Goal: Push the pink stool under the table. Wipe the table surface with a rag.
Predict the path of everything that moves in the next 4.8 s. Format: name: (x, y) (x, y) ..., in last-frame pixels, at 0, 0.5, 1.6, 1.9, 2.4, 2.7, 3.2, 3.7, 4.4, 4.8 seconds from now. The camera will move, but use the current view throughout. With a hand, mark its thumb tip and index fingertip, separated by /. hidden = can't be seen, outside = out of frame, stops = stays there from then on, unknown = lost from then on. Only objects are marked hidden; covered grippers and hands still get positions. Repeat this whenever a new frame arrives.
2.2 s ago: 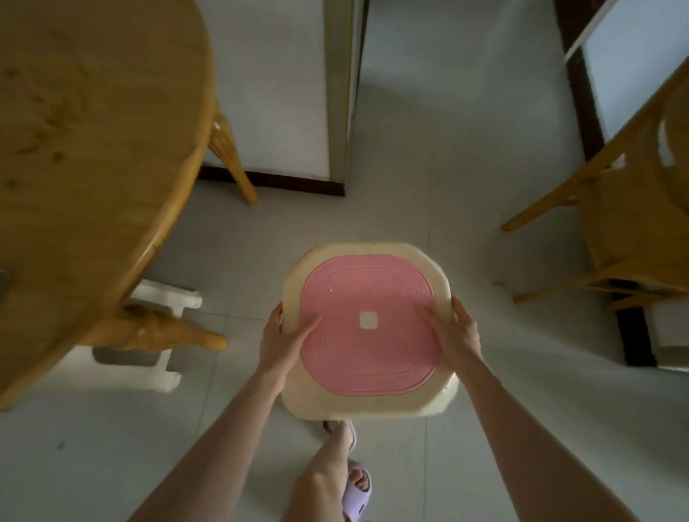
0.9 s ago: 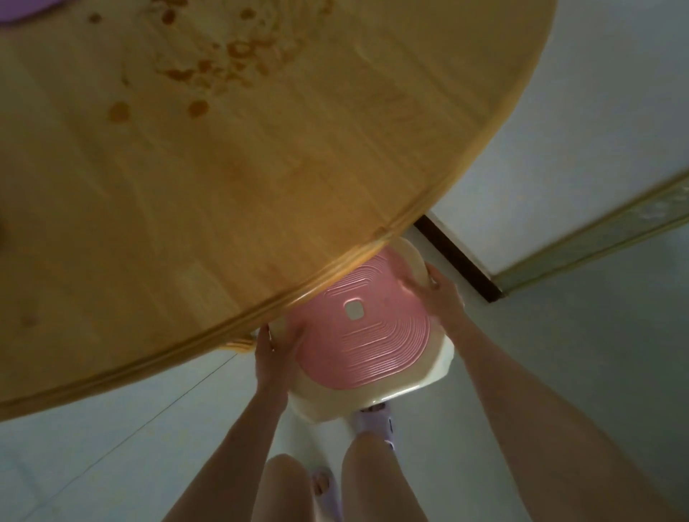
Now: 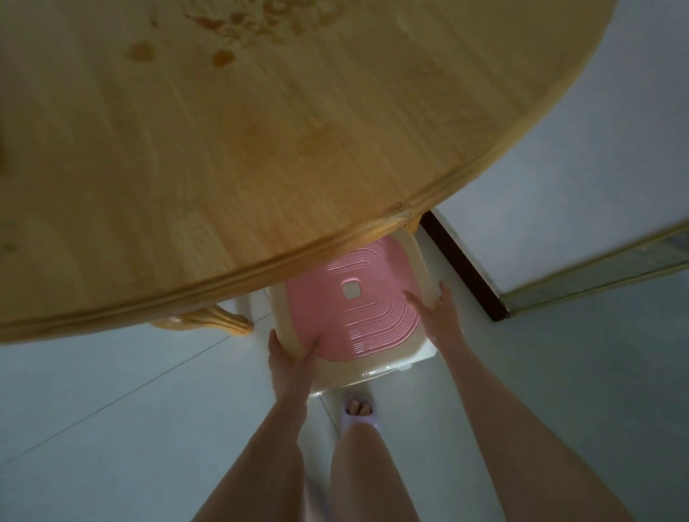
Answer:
pink and cream plastic stool: (352, 297) (353, 283) (354, 264) (355, 265) (353, 262) (353, 264) (355, 261) (357, 298) stops
left hand: (332, 331)/(286, 321) (333, 326)/(289, 321) (338, 294)/(291, 297) (341, 295)/(296, 300) (338, 292)/(289, 296) (345, 300)/(288, 300) (350, 296)/(293, 295) (367, 336)/(310, 313) outside outside
right hand: (397, 286)/(438, 278) (399, 285)/(422, 281) (400, 249)/(423, 243) (400, 250)/(423, 246) (393, 243)/(428, 237) (394, 260)/(439, 248) (396, 254)/(440, 244) (427, 276)/(462, 263) outside/(123, 167) outside

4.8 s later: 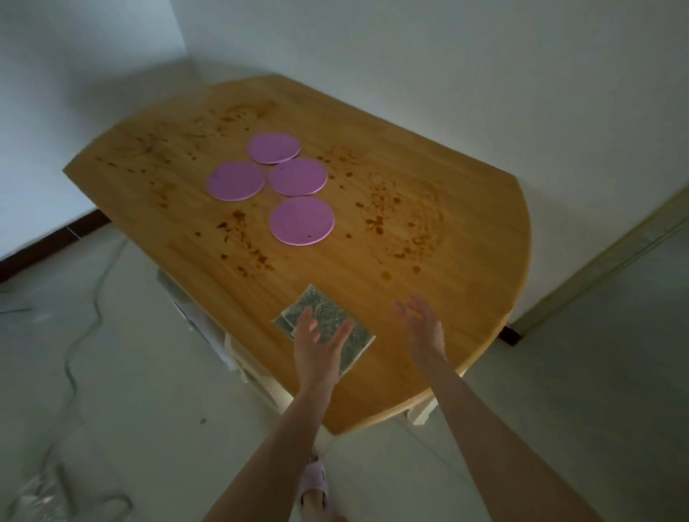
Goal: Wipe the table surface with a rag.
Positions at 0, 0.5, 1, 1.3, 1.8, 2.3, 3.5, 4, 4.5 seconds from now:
folded gray-green rag: (324, 329) (324, 329) (324, 329) (324, 329) (319, 322) (289, 281) (246, 263) (218, 249) (214, 239)
left hand: (352, 318)/(312, 303) (287, 258)/(261, 245) (239, 239)/(235, 222) (210, 239)/(211, 226) (206, 265)/(201, 251) (207, 264)/(202, 254) (173, 242)/(182, 224) (170, 233)/(181, 220) (161, 233)/(175, 223)
right hand: (395, 298)/(411, 289) (343, 262)/(366, 260) (298, 259)/(331, 272) (296, 276)/(334, 292) (304, 279)/(338, 304) (254, 256)/(298, 259) (229, 231)/(263, 237) (201, 222)/(232, 219) (195, 219)/(218, 214)

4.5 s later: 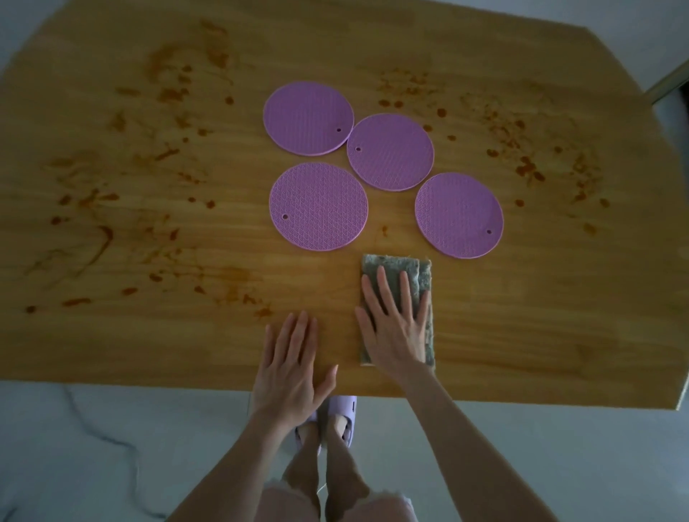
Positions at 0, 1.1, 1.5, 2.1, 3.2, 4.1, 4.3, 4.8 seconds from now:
folded gray-green rag: (397, 311) (397, 273) (395, 290) (387, 315) (246, 313) (211, 279) (163, 295) (149, 299)
left hand: (334, 357)/(307, 322) (340, 316)/(316, 288) (340, 319)/(316, 287) (243, 340)/(204, 317) (148, 354)/(148, 314) (91, 338)/(73, 307) (58, 334)/(16, 310) (63, 333)/(15, 308)
right hand: (360, 307)/(368, 275) (364, 261)/(377, 233) (360, 282)/(369, 251) (357, 293)/(374, 261) (205, 294)/(231, 265) (171, 260)/(194, 229) (114, 285)/(133, 252) (99, 295)/(114, 260)

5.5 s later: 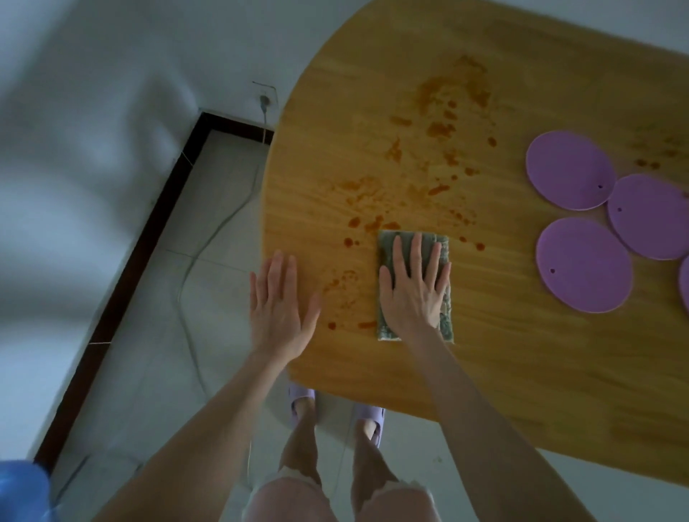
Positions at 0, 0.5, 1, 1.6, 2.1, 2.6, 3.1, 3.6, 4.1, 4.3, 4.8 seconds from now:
folded gray-green rag: (415, 286) (401, 272) (367, 267) (383, 301) (391, 285) (350, 290) (355, 301) (400, 248) (397, 197) (362, 198) (363, 212)
left hand: (317, 287)/(287, 257) (303, 222)/(293, 203) (303, 223)/(294, 201) (304, 224)/(292, 196) (312, 246)/(290, 222) (295, 238)/(284, 217) (297, 238)/(288, 218) (311, 210)/(288, 184) (314, 208)/(289, 187) (313, 211)/(287, 189) (335, 272)/(291, 251)
right hand: (382, 265)/(399, 236) (372, 248)/(394, 225) (336, 247)/(357, 221) (355, 279)/(373, 250) (363, 262)/(385, 236) (318, 271)/(335, 242) (323, 288)/(338, 257) (372, 229)/(391, 204) (367, 180)/(382, 155) (330, 190)/(338, 162) (333, 206)/(336, 179)

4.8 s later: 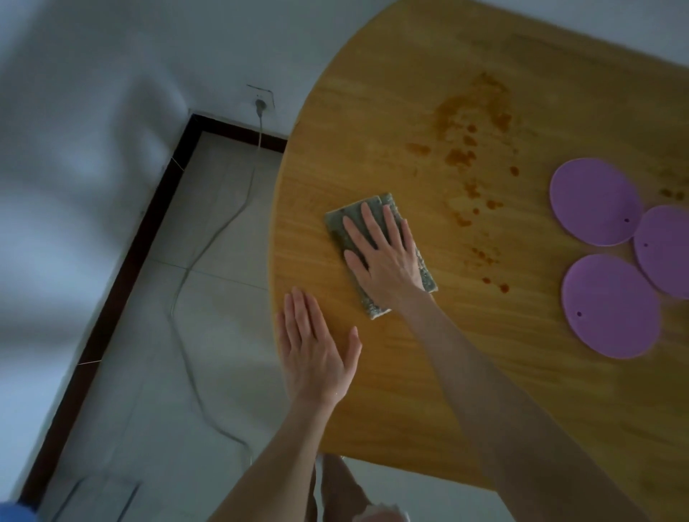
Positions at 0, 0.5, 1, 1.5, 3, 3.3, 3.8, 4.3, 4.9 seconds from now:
folded gray-green rag: (380, 254) (414, 240) (474, 277) (465, 259) (439, 192) (420, 157) (419, 169) (475, 162) (489, 115)
left hand: (352, 323)/(303, 296) (351, 325)/(302, 296) (391, 306)/(352, 270) (411, 278)/(377, 241) (389, 201)/(357, 169) (387, 201)/(356, 173) (387, 200)/(356, 176) (426, 155)/(405, 122) (431, 151)/(405, 130)
right hand: (348, 248)/(351, 216) (381, 226)/(393, 195) (446, 254)/(466, 228) (434, 240)/(448, 209) (411, 182)/(421, 153) (390, 145)/(400, 118) (389, 163)/(393, 138) (449, 150)/(459, 126) (465, 98)/(481, 75)

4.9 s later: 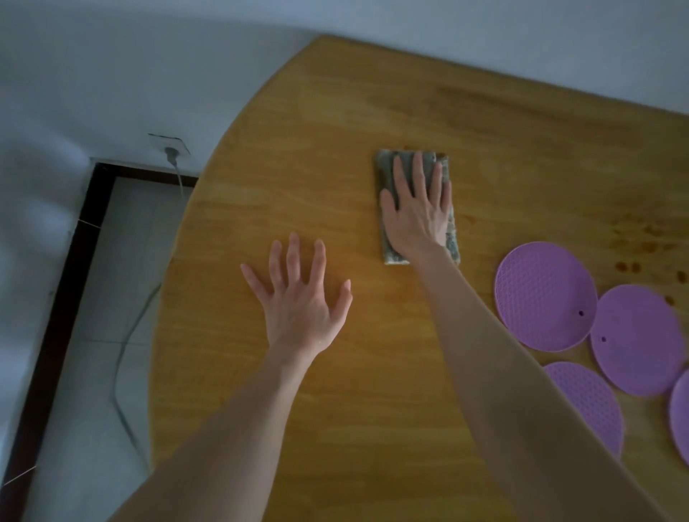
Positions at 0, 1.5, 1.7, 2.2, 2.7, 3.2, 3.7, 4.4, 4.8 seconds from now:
folded gray-green rag: (417, 206) (427, 255) (446, 243) (406, 275) (347, 291) (320, 308) (273, 365) (300, 408) (308, 435)
left hand: (347, 277)/(315, 241) (348, 279)/(316, 236) (348, 277)/(315, 237) (331, 287)/(303, 248) (271, 384)/(238, 349) (269, 386)/(237, 351) (249, 470)/(219, 429) outside/(221, 488) outside/(221, 511)
right hand: (386, 189)/(402, 156) (401, 236)/(426, 205) (423, 215)/(449, 190) (376, 251)/(401, 219) (306, 275)/(324, 236) (275, 304)/(284, 259) (226, 375)/(226, 327) (252, 412)/(255, 355) (264, 444)/(257, 390)

